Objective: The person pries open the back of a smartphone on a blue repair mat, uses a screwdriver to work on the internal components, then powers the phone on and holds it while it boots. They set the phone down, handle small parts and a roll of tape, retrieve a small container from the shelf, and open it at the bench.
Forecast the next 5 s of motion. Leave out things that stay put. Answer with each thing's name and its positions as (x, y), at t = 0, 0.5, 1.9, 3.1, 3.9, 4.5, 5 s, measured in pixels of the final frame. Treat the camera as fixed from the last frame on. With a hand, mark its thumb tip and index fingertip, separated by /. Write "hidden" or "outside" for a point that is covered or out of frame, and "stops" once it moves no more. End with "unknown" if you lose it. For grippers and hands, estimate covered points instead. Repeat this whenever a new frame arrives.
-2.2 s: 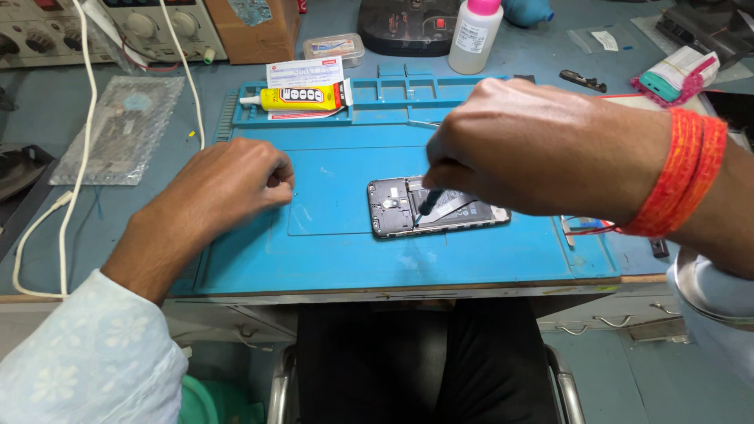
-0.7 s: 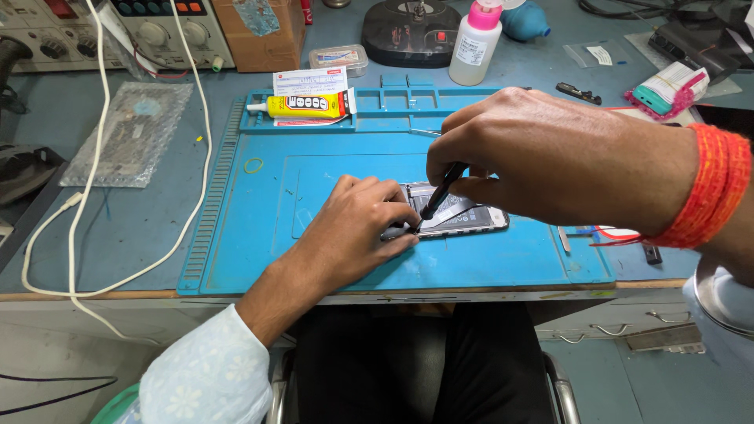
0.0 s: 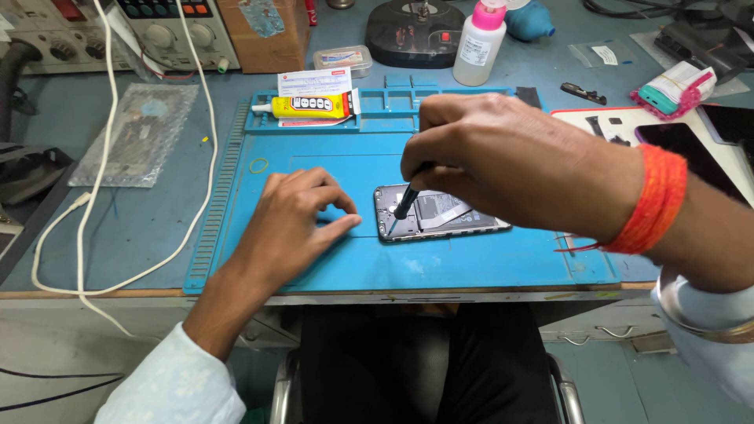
black precision screwdriver: (411, 193) (406, 191) (405, 195) (404, 190) (435, 167) (421, 149) (431, 147)
left hand: (354, 226)/(348, 217) (317, 223)/(315, 216) (379, 243)/(383, 227) (380, 241)/(384, 226) (381, 239)/(380, 231) (381, 236)/(381, 231) (386, 232)/(380, 233)
right hand: (424, 189)/(413, 180) (405, 184)/(409, 176) (420, 193)/(455, 175) (408, 184)/(394, 181) (443, 164)/(432, 149) (429, 140)/(424, 128) (437, 145)/(435, 130)

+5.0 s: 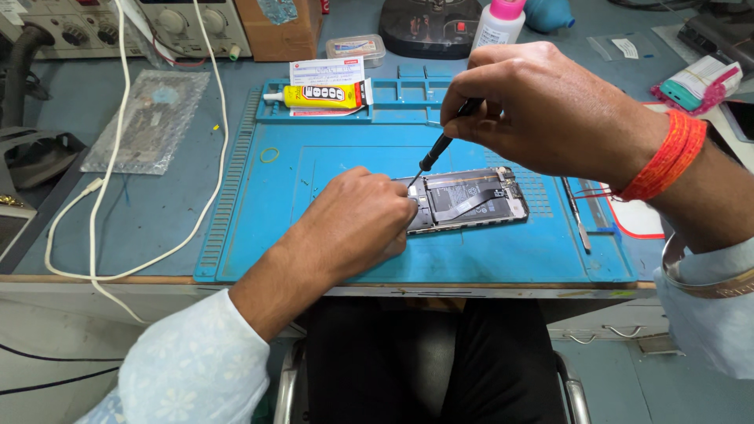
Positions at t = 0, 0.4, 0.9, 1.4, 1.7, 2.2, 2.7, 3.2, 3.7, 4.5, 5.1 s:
black precision screwdriver: (445, 139) (451, 139) (484, 133) (502, 130) (463, 142) (437, 127) (413, 130) (416, 133) (411, 134) (417, 140) (418, 141)
opened smartphone with exposed battery: (458, 200) (457, 200) (460, 202) (464, 210) (464, 210) (464, 210) (466, 211) (472, 215) stops
left hand: (396, 225)/(390, 226) (396, 225)/(389, 222) (394, 225)/(389, 217) (386, 221)/(373, 202) (310, 215)/(296, 207) (303, 196)/(302, 196) (420, 237)/(411, 145) (428, 250)/(402, 138) (426, 172)/(395, 107) (420, 180)/(412, 102) (410, 182)/(421, 102)
right hand: (451, 136)/(449, 121) (459, 132)/(457, 117) (499, 127)/(500, 116) (518, 128)/(518, 111) (470, 132)/(477, 98) (436, 116)/(438, 75) (400, 117)/(395, 70) (400, 136)/(389, 72) (396, 153)/(376, 86) (409, 137)/(386, 96) (420, 157)/(388, 103)

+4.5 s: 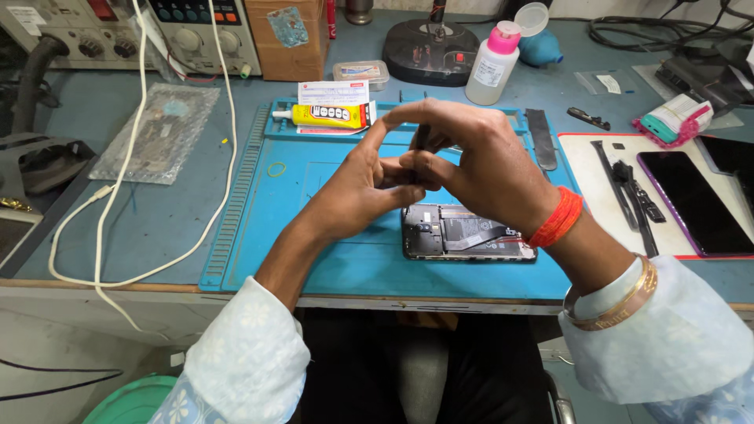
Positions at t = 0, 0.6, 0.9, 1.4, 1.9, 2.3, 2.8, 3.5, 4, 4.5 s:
black precision screwdriver: (418, 159) (420, 160) (418, 167) (419, 163) (423, 162) (433, 174) (429, 183) (422, 179) (422, 178) (419, 189)
left hand: (420, 197)/(413, 124) (411, 199)/(422, 124) (434, 206)/(422, 113) (410, 212)/(421, 149) (396, 219)/(403, 199) (398, 222)/(404, 215) (409, 230)/(414, 209) (420, 211)/(415, 159) (417, 213)/(419, 148) (429, 230)/(418, 146)
right hand: (411, 156)/(392, 117) (423, 175)/(394, 124) (414, 164)/(389, 121) (417, 173)/(396, 117) (422, 172)/(404, 113) (430, 176)/(416, 123) (424, 190)/(412, 139) (404, 187)/(403, 150) (411, 191)/(392, 155) (413, 204)/(383, 172)

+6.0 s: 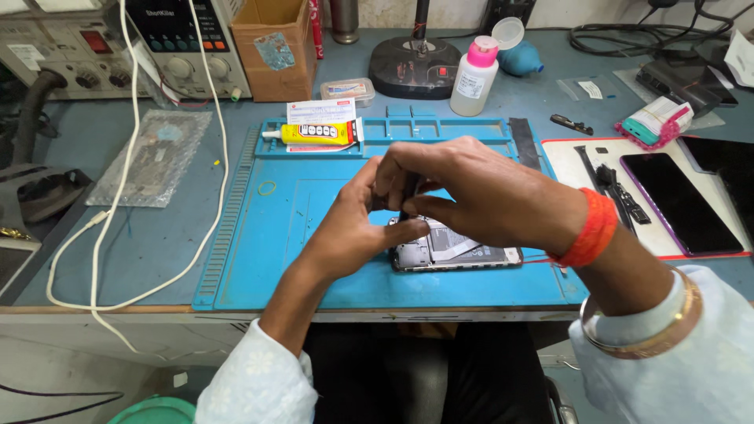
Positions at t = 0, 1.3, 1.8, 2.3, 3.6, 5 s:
black precision screwdriver: (408, 200) (402, 212) (399, 206) (408, 203) (423, 179) (431, 202)
left hand: (426, 231)/(416, 172) (390, 237)/(397, 190) (414, 244)/(401, 194) (399, 256)/(401, 204) (391, 249)/(395, 206) (321, 228)/(320, 218)
right hand: (402, 213)/(384, 190) (400, 212)/(395, 189) (390, 212)/(382, 189) (399, 223)/(392, 189) (421, 185)/(422, 160) (431, 211)/(432, 184)

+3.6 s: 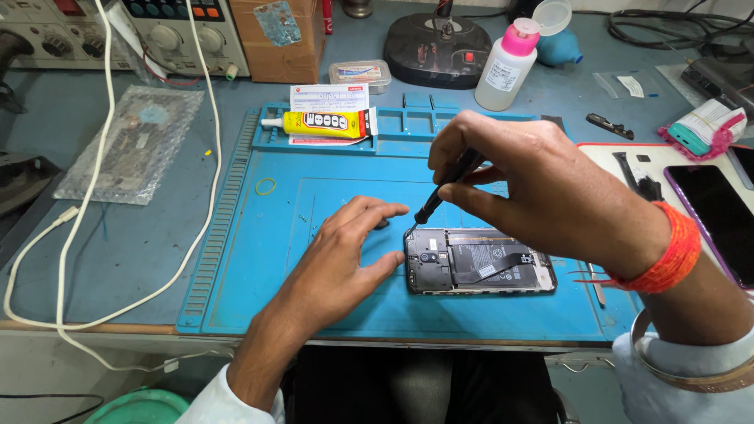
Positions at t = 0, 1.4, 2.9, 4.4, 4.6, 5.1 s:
black precision screwdriver: (445, 188) (454, 217) (506, 180) (509, 202) stops
left hand: (400, 258)/(407, 210) (323, 230)/(322, 219) (347, 239)/(343, 233) (443, 300)/(445, 220) stops
right hand: (443, 196)/(446, 167) (454, 228)/(457, 197) (512, 185)/(520, 160) (513, 222)/(440, 240) (513, 225)/(439, 242) (519, 225)/(443, 238)

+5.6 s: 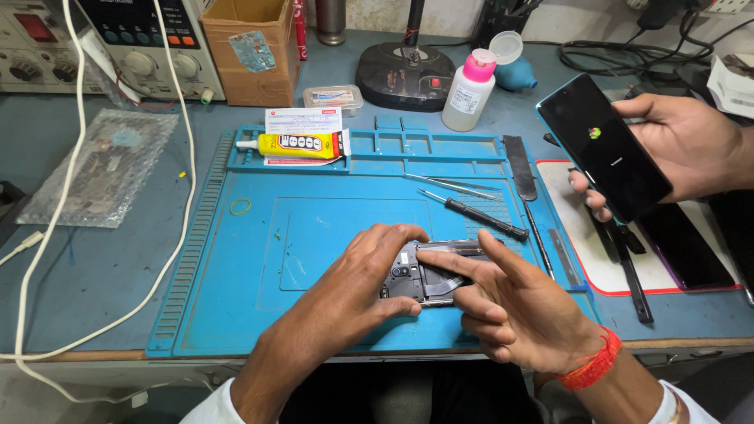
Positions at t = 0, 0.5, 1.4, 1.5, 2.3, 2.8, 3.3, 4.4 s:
opened smartphone with exposed battery: (441, 274) (441, 274) (443, 275) (443, 275) (435, 298) stops
teal smartphone showing Android logo: (603, 147) (603, 147) (603, 147) (603, 147) (603, 180) (579, 179) (440, 184) (447, 195)
left hand: (419, 315)/(421, 236) (417, 313)/(419, 237) (413, 308)/(416, 239) (414, 307)/(419, 238) (461, 278)/(455, 207) (471, 250)/(442, 173) (368, 100)/(459, 87) (377, 124)/(466, 114)
right hand: (493, 233)/(419, 253) (493, 234)/(421, 251) (442, 300)/(434, 253) (439, 307)/(428, 257) (579, 171)/(548, 221) (574, 211)/(563, 176) (499, 167)/(420, 180) (489, 179)/(418, 194)

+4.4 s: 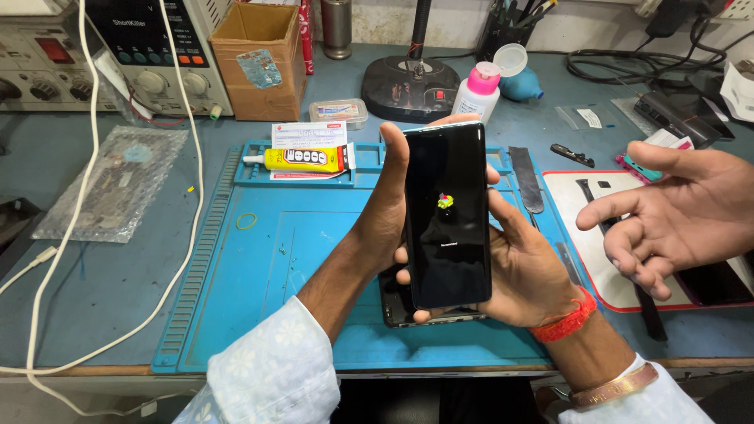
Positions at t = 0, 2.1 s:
left hand: (380, 139)/(470, 126) (362, 135)/(474, 130)

